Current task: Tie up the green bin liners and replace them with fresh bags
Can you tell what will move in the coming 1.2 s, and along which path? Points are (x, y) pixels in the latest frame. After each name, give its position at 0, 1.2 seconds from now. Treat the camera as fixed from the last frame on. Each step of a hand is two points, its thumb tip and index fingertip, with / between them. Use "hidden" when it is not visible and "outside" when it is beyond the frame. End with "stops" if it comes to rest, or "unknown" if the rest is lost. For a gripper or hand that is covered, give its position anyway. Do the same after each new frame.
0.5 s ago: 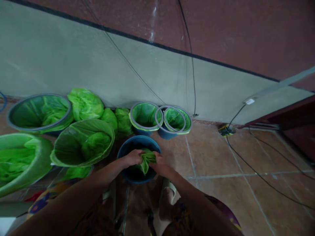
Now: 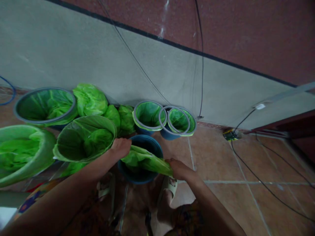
right hand: (172, 174)/(164, 166) (170, 159)/(170, 161)

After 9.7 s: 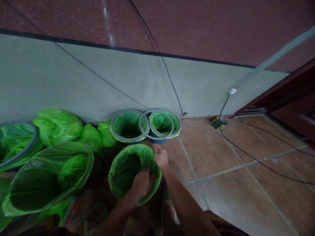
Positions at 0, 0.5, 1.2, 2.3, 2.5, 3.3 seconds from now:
fresh green bin liner: (134, 173) (130, 177) stops
blue plastic bin: (135, 176) (131, 179) (133, 182) (132, 182) (132, 183) (131, 180)
right hand: (157, 148)/(154, 146) (151, 161)/(152, 156) (146, 155)/(146, 154) (153, 161)/(153, 159) (153, 157)/(155, 151) (159, 140)/(156, 145)

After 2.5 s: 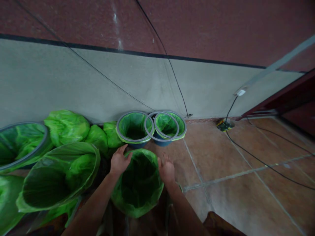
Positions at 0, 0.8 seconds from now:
right hand: (158, 159)/(160, 153) (164, 142)/(161, 147)

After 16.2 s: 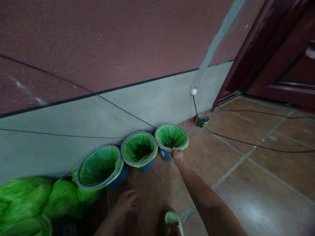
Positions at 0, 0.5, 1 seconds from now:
blue bin with green liner and grey rim: (140, 151) (139, 153) (132, 159)
left hand: (140, 192)/(138, 192) (98, 182)/(100, 184) unknown
right hand: (174, 147)/(173, 148) (149, 155)/(150, 159) (144, 163)/(143, 166)

